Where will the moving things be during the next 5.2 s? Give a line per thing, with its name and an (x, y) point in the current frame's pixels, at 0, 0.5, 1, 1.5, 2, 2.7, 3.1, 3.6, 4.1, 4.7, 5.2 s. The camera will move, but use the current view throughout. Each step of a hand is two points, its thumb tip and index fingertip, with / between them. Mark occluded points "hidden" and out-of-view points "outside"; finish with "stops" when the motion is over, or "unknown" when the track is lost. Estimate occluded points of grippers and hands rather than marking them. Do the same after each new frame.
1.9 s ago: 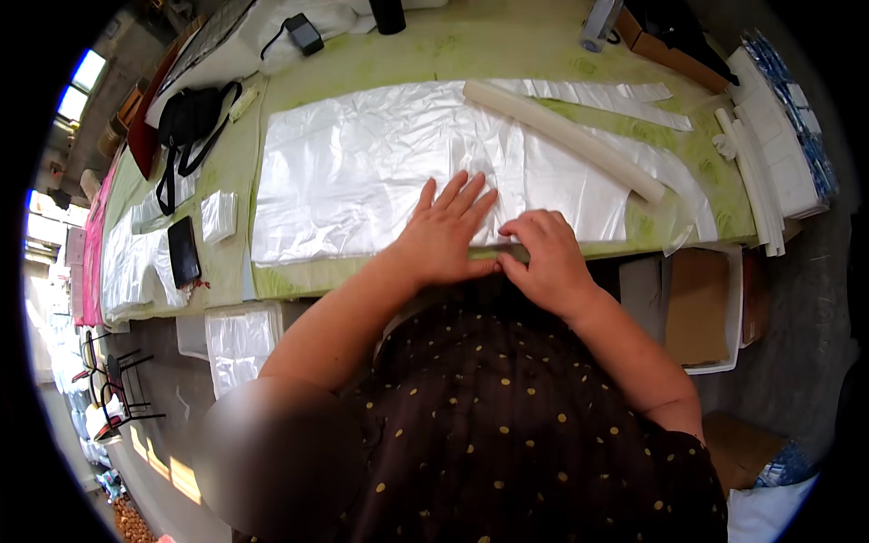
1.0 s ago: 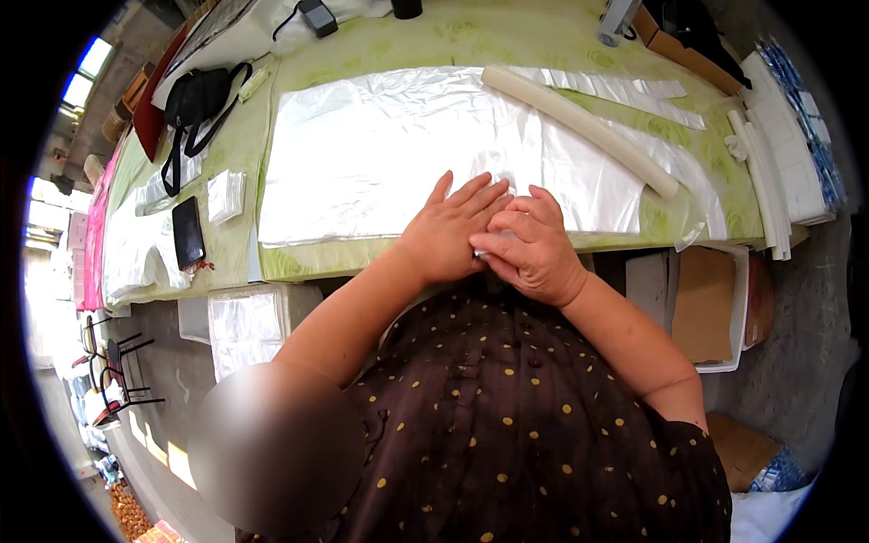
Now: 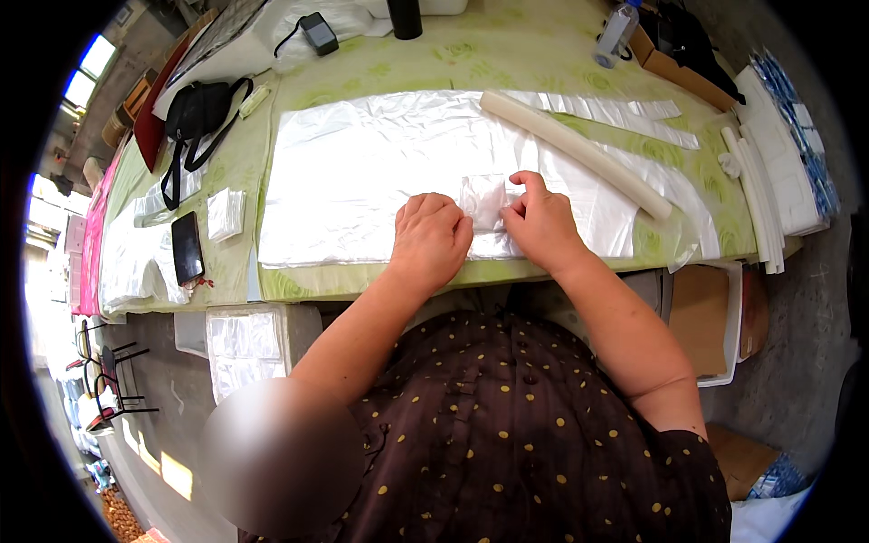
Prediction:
small folded white plastic apron: (486, 204) (483, 202) (489, 212) (467, 256) (474, 304) (242, 264) (236, 261) (233, 268) stops
long off-white roller tube: (580, 148) (580, 148) (580, 148) (580, 148) (580, 148) (580, 148) (564, 138) (577, 200) (570, 206) stops
translucent white plastic apron: (448, 160) (448, 160) (448, 160) (448, 160) (448, 160) (448, 160) (448, 160) (448, 160) (448, 160) (465, 172) (479, 182)
left hand: (464, 220)/(459, 220) (477, 219)/(476, 190) (493, 239)/(484, 186) (454, 286)/(472, 287) (464, 298)/(452, 271) (232, 262)/(214, 247) (244, 257)/(225, 246) (267, 236)/(245, 211) (606, 242)/(618, 219) (605, 230)/(598, 219) (536, 146)/(533, 131)
right hand: (506, 211)/(513, 188) (496, 213)/(499, 202) (490, 217)/(497, 192) (484, 263)/(480, 224) (491, 276)/(490, 261) (498, 279)/(495, 268) (619, 200)/(621, 170) (582, 263)/(590, 221) (581, 267)/(592, 237) (676, 255)/(697, 237) (602, 285)/(611, 251)

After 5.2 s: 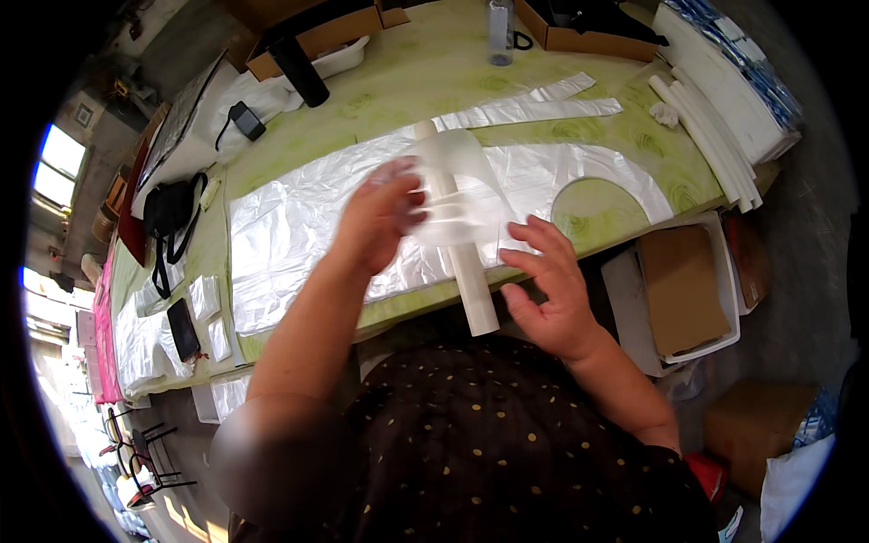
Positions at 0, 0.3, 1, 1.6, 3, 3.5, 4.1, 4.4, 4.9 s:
long off-white roller tube: (458, 231) (458, 231) (435, 224) (389, 242) (373, 242) (338, 245) (302, 265) (253, 279) (231, 274)
translucent white plastic apron: (414, 217) (382, 225) (385, 213) (370, 225) (359, 222) (351, 227) (329, 232) (288, 242) (248, 247)
left hand: (414, 178)/(416, 163) (285, 239)/(281, 231) (433, 230)/(427, 196) (419, 242)/(415, 209) (396, 251)/(389, 213) (379, 279)/(382, 255) (354, 292)/(350, 271) (273, 285)/(260, 245) (249, 271)/(223, 263)
right hand: (511, 290)/(504, 256) (513, 285)/(508, 267) (463, 301)/(453, 281) (460, 268)/(452, 245) (402, 193)/(397, 148) (380, 297)/(368, 288) (438, 326)/(429, 318) (436, 333)/(428, 329) (453, 335)/(444, 328)

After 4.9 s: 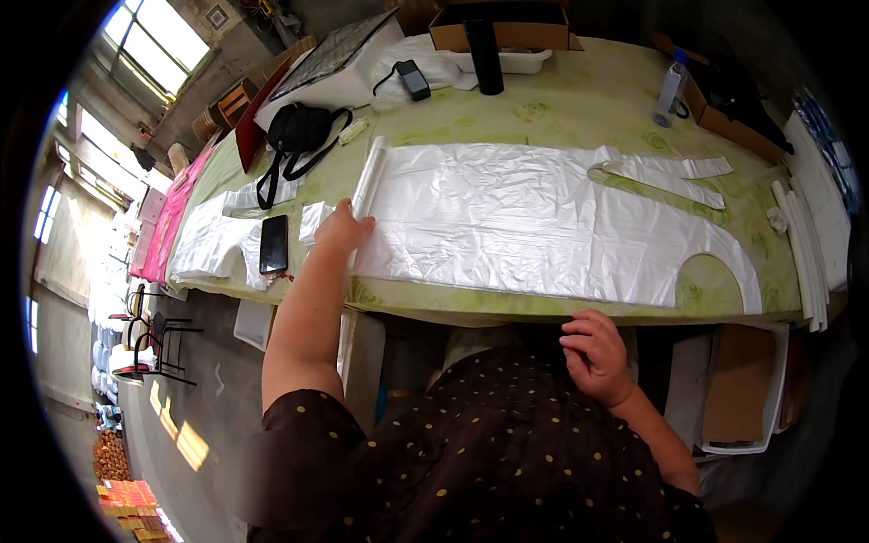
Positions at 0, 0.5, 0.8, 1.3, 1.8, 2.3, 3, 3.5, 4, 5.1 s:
long off-white roller tube: (360, 210) (512, 240) (550, 264) (563, 271) (608, 329) (616, 370) (614, 368) (609, 347) (606, 333) (599, 329)
translucent white plastic apron: (364, 197) (505, 214) (543, 238) (549, 240) (563, 252) (563, 253) (553, 248) (541, 217) (536, 199) (530, 191)
left hand: (374, 217)/(348, 199) (526, 223)/(487, 184) (547, 226)/(532, 183) (521, 171)/(520, 174) (520, 183)/(516, 182) (519, 174)/(512, 173) (510, 164)/(500, 153) (508, 178)/(523, 187) (535, 170)/(545, 177) (547, 191)/(559, 193)
right hand: (567, 349)/(566, 340) (510, 332)/(529, 263) (550, 356)/(566, 290) (573, 368)/(587, 299) (637, 453)/(656, 393) (633, 477)/(641, 454) (632, 471)/(639, 448) (630, 456)/(639, 428) (628, 437)/(637, 405) (619, 424)/(625, 397)

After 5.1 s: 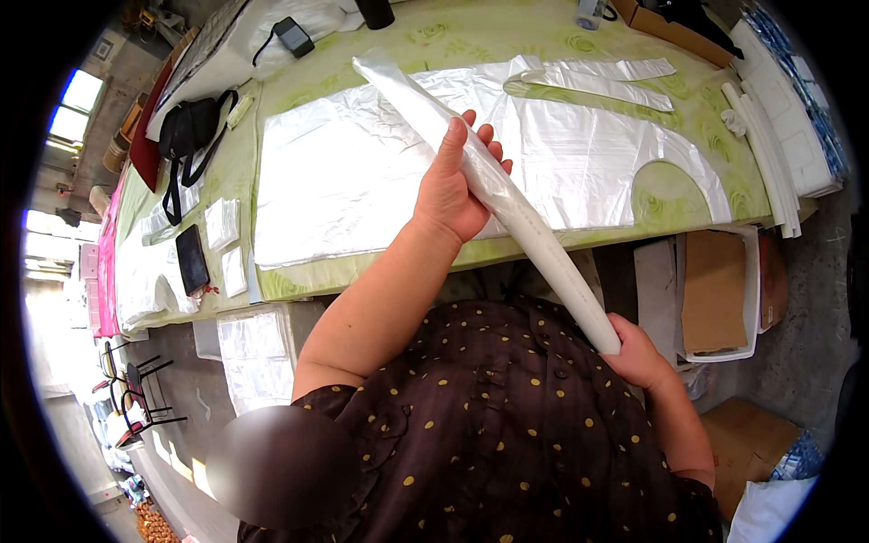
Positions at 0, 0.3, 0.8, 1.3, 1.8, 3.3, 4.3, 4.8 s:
long off-white roller tube: (550, 258) (566, 251) (615, 244) (598, 223) (616, 227) (703, 211) (710, 207) (750, 218)
translucent white plastic apron: (434, 122) (405, 109) (412, 92) (480, 127) (443, 149) (450, 175) (447, 152) (450, 160)
left hand: (454, 118)/(471, 117) (430, 99)/(450, 105) (426, 96)/(390, 96) (424, 68)/(449, 58) (300, 171)/(318, 154) (277, 191)/(279, 199) (304, 90)/(287, 71) (350, 149)/(329, 135)
right hand: (594, 358)/(594, 327) (603, 361)/(602, 332) (613, 357)/(616, 331) (601, 360)/(601, 328) (607, 334)/(611, 311) (663, 274)/(663, 255) (654, 283)/(662, 260) (699, 261)/(702, 243)

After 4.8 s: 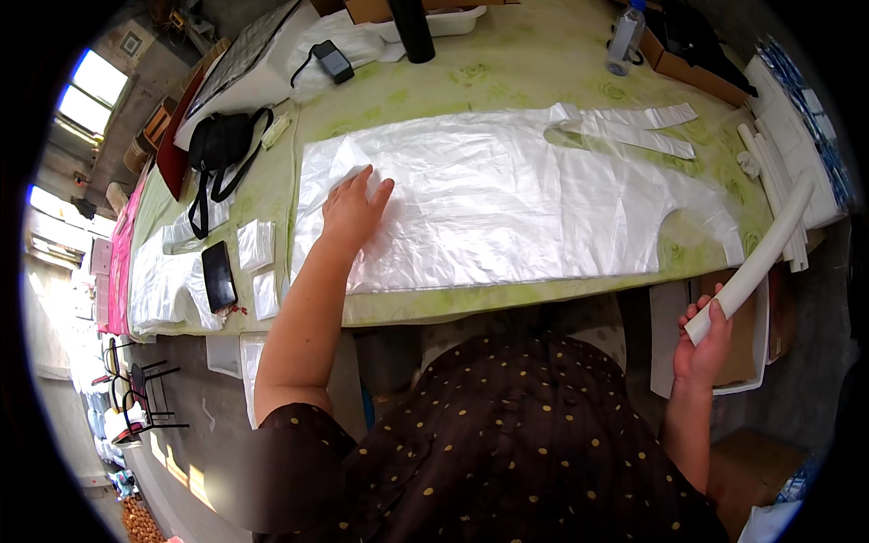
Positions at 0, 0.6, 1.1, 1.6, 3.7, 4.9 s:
long off-white roller tube: (760, 261) (601, 223) (552, 228) (550, 236) (550, 236) (539, 233)
translucent white plastic apron: (482, 201) (483, 206) (483, 206) (483, 206) (542, 199) (444, 200)
left hand: (388, 185)/(366, 168) (331, 177)/(328, 166) (357, 269)/(342, 236) (363, 262)/(362, 230) (540, 239)/(512, 162) (512, 222)/(508, 177)
right hand: (713, 301)/(716, 283) (588, 328)/(593, 301) (558, 319)/(574, 278) (633, 290)/(652, 257) (720, 114)/(717, 97) (541, 295)/(536, 284)

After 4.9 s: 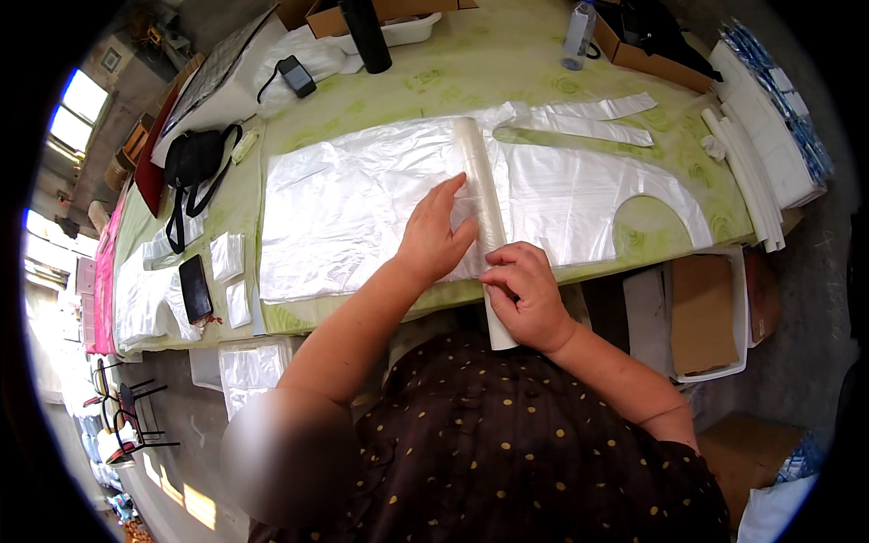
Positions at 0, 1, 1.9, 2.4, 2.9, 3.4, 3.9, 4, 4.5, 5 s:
long off-white roller tube: (489, 228) (441, 239) (421, 243) (386, 243) (317, 254) (270, 241) (368, 266) (406, 280) (420, 288) (435, 256)
translucent white plastic apron: (407, 204) (393, 208) (369, 205) (359, 193) (327, 212) (283, 205) (359, 192) (394, 206) (423, 225) (435, 208)
left hand: (467, 220)/(461, 176) (451, 240)/(450, 210) (422, 233)/(446, 205) (391, 242)/(404, 225) (336, 263)/(326, 242) (296, 265)/(263, 233) (357, 257)/(362, 223) (396, 268)/(400, 236) (445, 322)/(403, 279) (449, 318)/(404, 276)
right hand: (496, 289)/(489, 278) (551, 215)/(551, 183) (421, 270)/(401, 245) (405, 315)/(394, 309) (442, 332)/(433, 328) (448, 337)/(438, 333) (447, 323)/(434, 288) (446, 319)/(435, 289) (442, 292)/(442, 296) (450, 284)/(446, 288)

